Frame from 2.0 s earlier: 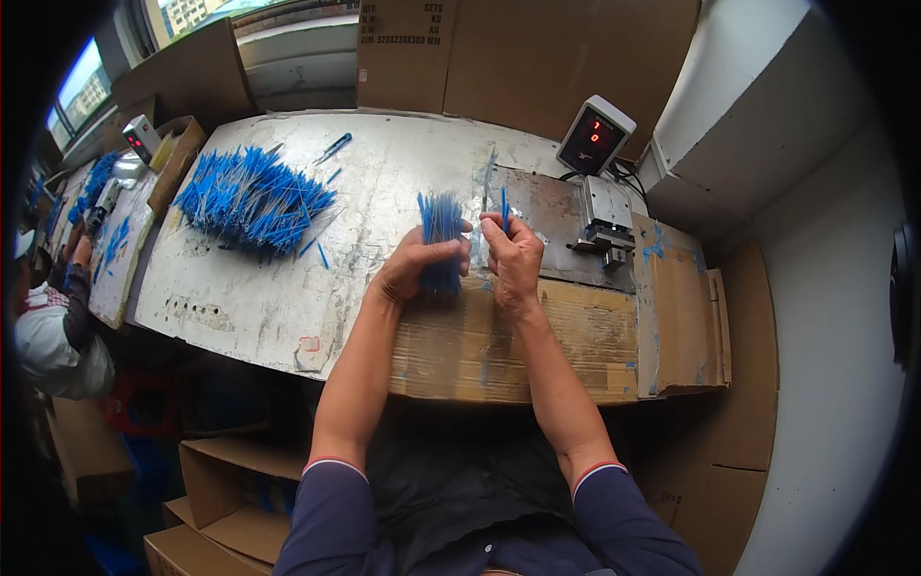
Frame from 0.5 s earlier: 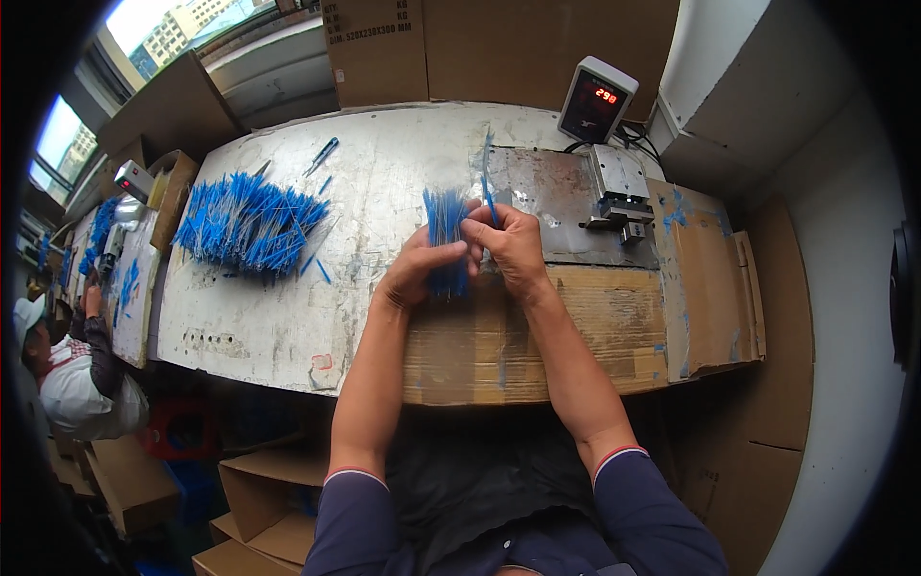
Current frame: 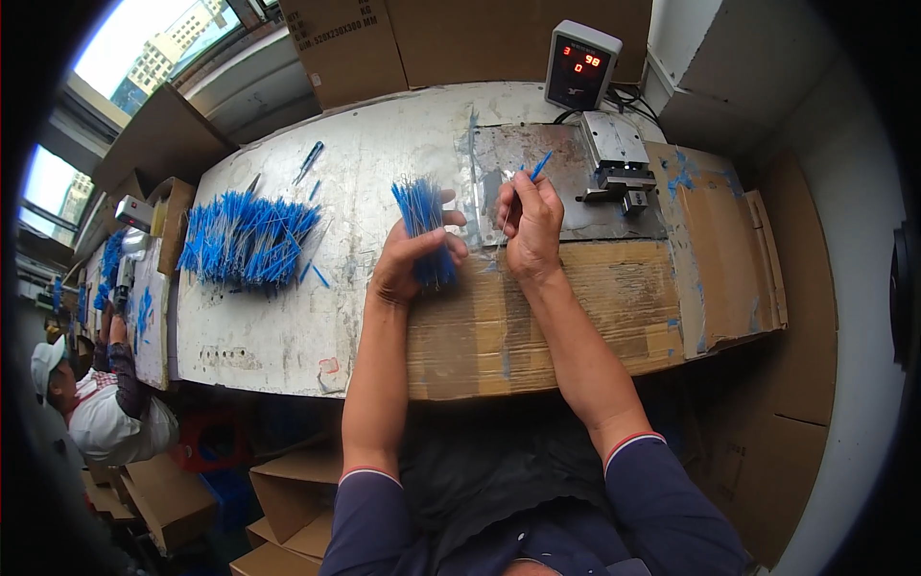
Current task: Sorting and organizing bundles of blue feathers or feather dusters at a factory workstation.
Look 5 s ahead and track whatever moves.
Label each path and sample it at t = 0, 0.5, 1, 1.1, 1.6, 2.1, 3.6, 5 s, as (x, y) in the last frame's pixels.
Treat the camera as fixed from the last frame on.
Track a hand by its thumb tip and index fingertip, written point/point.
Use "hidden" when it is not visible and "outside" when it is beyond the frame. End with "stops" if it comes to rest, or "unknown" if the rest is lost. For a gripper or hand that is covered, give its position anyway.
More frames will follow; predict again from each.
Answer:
large bundle of blue-tipped sticks: (426, 233) (430, 236) (427, 235) (429, 235) (438, 236) (437, 236) (442, 237) (408, 228)
small bundle of blue-tipped sticks: (531, 179) (476, 207) (535, 188) (514, 189) (493, 198) (497, 199) (494, 206) (529, 208)
left hand: (446, 234)/(450, 196) (444, 232)/(454, 200) (442, 229)/(447, 211) (443, 229)/(449, 210) (456, 235)/(464, 217) (454, 233)/(460, 213) (460, 239)/(462, 222) (431, 209)/(427, 204)
right hand: (517, 172)/(516, 175) (452, 209)/(449, 210) (520, 172)/(507, 179) (499, 179)/(490, 187) (466, 204)/(468, 204) (472, 201)/(471, 203) (460, 212)/(462, 214) (499, 186)/(504, 189)

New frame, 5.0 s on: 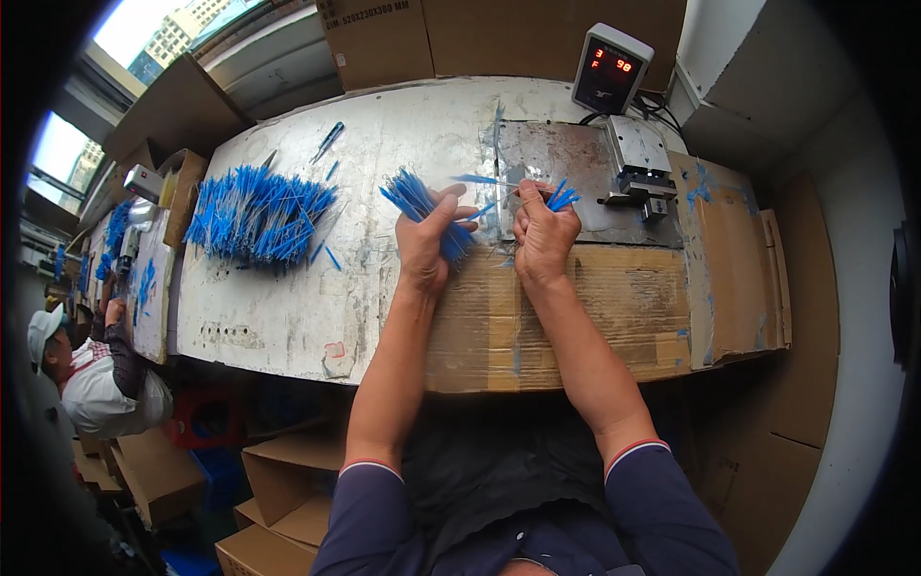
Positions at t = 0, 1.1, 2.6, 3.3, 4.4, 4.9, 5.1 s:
large bundle of blue-tipped sticks: (427, 216) (416, 220) (415, 216) (415, 219) (255, 451) (277, 419) (319, 407)
small bundle of blue-tipped sticks: (551, 206) (532, 211) (538, 208) (553, 202) (574, 185) (581, 195) (519, 241)
left hand: (453, 198)/(448, 193) (446, 204)/(442, 201) (447, 206)/(439, 196) (446, 208)/(441, 204) (251, 427)/(248, 426) (275, 400)/(272, 400) (331, 383)/(329, 380)
right hand: (523, 181)/(528, 185) (496, 199)/(503, 198) (507, 189)/(512, 190) (525, 182)/(531, 183) (550, 164)/(547, 163) (556, 173)/(552, 175) (489, 219)/(490, 219)

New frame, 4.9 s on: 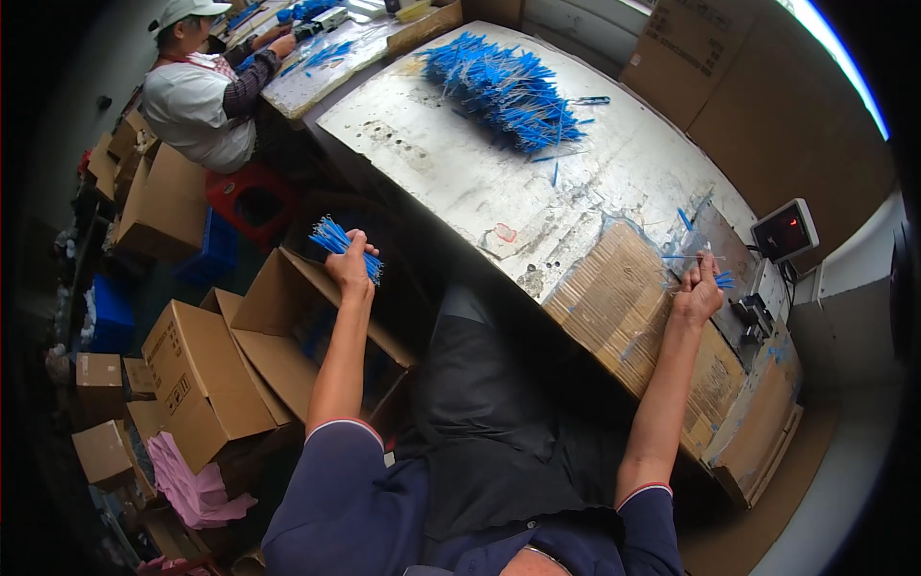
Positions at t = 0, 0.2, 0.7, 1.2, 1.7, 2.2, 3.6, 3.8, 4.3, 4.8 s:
large bundle of blue-tipped sticks: (347, 249) (440, 263) (579, 255) (587, 233) (624, 243) (633, 233) (647, 238) (647, 239) (648, 241) (641, 232)
small bundle of blue-tipped sticks: (712, 281) (670, 274) (652, 310) (643, 302) (647, 290) (685, 279) (689, 251) (690, 252) (687, 249) (693, 257)
left hand: (361, 232)/(357, 230) (472, 253)/(470, 249) (611, 248)/(601, 246) (622, 239)/(607, 230) (643, 258)/(636, 253) (657, 244)/(657, 233) (665, 247)/(664, 239) (665, 247)/(664, 240) (669, 248)/(667, 241) (660, 234)/(662, 229)
right hand: (710, 254)/(705, 254) (666, 244)/(663, 245) (641, 285)/(640, 285) (625, 283)/(625, 282) (643, 272)/(634, 260) (680, 267)/(671, 261) (681, 240)/(674, 240) (682, 239)/(677, 240) (668, 240)/(666, 239) (679, 240)/(680, 242)

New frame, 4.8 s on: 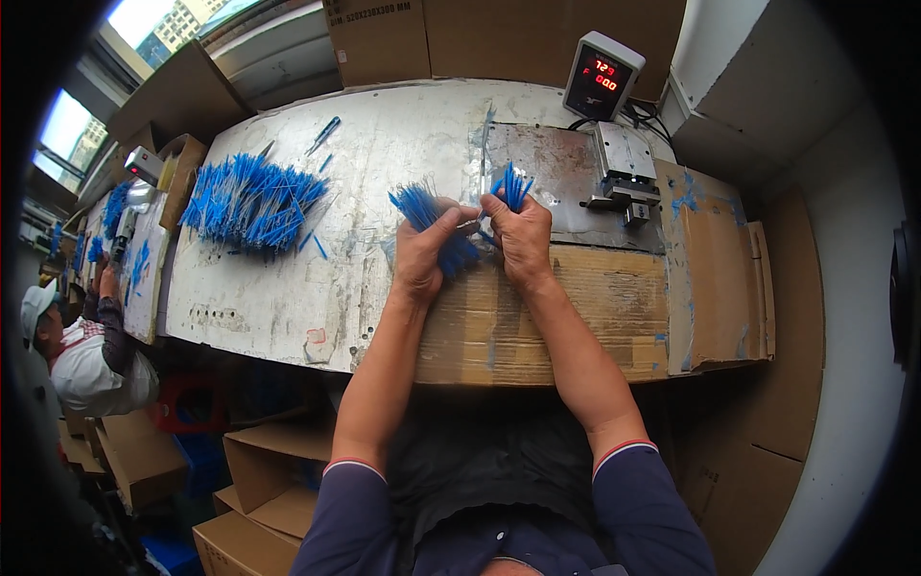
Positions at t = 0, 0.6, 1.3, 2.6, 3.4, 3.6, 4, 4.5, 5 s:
large bundle of blue-tipped sticks: (435, 228) (396, 228) (418, 230) (433, 234) (449, 236) (448, 236) (451, 237) (458, 239) (443, 238)
small bundle of blue-tipped sticks: (514, 200) (593, 185) (510, 204) (559, 191) (510, 208) (513, 208) (520, 208) (562, 197) (565, 198)
left hand: (455, 213)/(456, 205) (400, 201)/(397, 195) (435, 210)/(434, 204) (453, 216)/(456, 208) (479, 233)/(470, 225) (478, 231)/(472, 225) (479, 231)/(477, 221) (486, 237)/(481, 228) (469, 222)/(464, 215)
right hand: (484, 197)/(489, 197) (581, 169)/(579, 180) (480, 209)/(484, 206) (540, 184)/(535, 179) (479, 213)/(483, 216) (481, 214)/(484, 213) (489, 208)/(491, 210) (529, 188)/(533, 189) (539, 182)/(539, 188)

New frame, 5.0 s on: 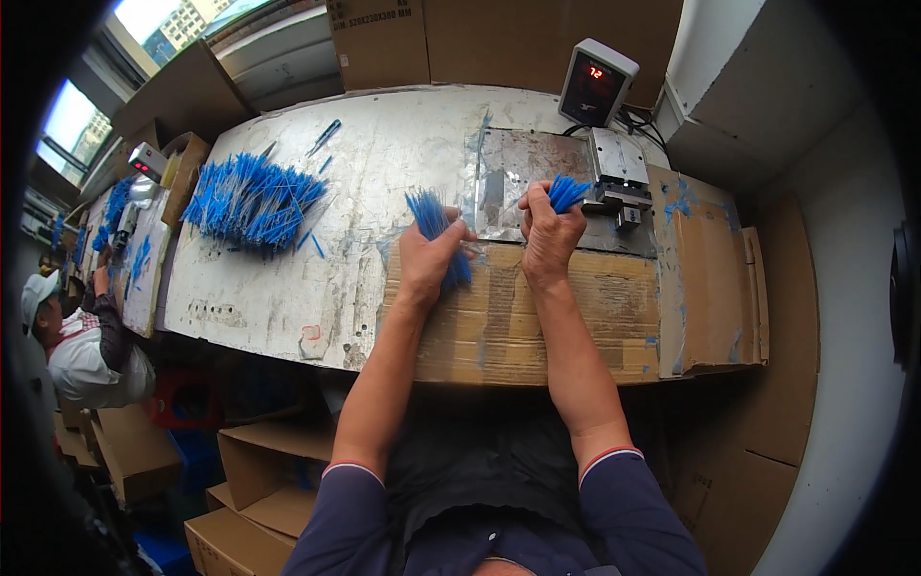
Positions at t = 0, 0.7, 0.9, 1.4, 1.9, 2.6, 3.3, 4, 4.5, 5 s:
large bundle of blue-tipped sticks: (439, 239) (391, 285) (302, 371) (230, 396) (223, 400) (424, 259) (462, 238) stops
small bundle of blue-tipped sticks: (558, 202) (536, 201) (541, 198) (533, 205) (548, 213) (479, 225) (515, 198) stops
left hand: (464, 224)/(460, 217) (413, 265)/(403, 257) (311, 345)/(303, 340) (230, 385)/(225, 387) (219, 381)/(214, 381) (453, 255)/(454, 229) (486, 241)/(487, 226) (487, 248)/(488, 233) (482, 239)/(482, 231) (481, 242)/(481, 231)
right hand: (532, 186)/(533, 191) (511, 185)/(505, 188) (519, 183)/(512, 185) (519, 196)/(511, 202) (531, 194)/(524, 201) (446, 232)/(444, 230) (482, 201)/(485, 206) (485, 204)/(490, 204) (492, 204)/(493, 201) (483, 211)/(485, 214)

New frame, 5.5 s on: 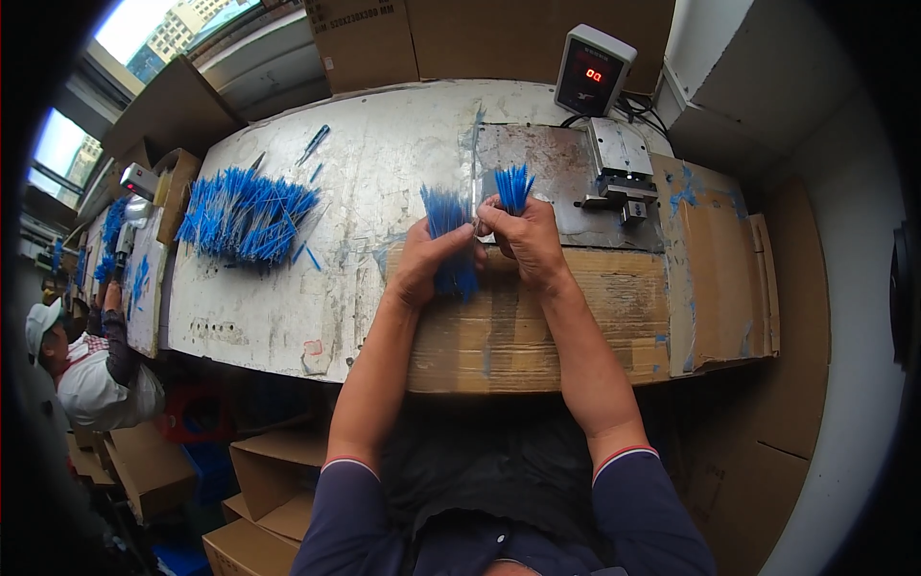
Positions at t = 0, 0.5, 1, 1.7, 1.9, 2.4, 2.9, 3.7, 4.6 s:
large bundle of blue-tipped sticks: (450, 242) (449, 242) (448, 241) (450, 245) (453, 242) (448, 240) (435, 233) (380, 233) (402, 233)
small bundle of blue-tipped sticks: (512, 202) (509, 205) (512, 203) (513, 209) (512, 206) (511, 202) (529, 198) (584, 189) (478, 228)
left hand: (470, 229)/(474, 223) (472, 234)/(473, 224) (471, 228)/(470, 219) (471, 234)/(473, 224) (475, 231)/(475, 221) (467, 227)/(471, 221) (451, 213)/(457, 213) (378, 204)/(384, 204) (430, 214)/(413, 214)
right hand: (483, 210)/(485, 215) (476, 216)/(477, 217) (478, 213)/(479, 215) (481, 216)/(479, 216) (480, 213)/(480, 214) (482, 211)/(482, 211) (490, 203)/(494, 206) (555, 173)/(556, 181) (466, 221)/(458, 212)

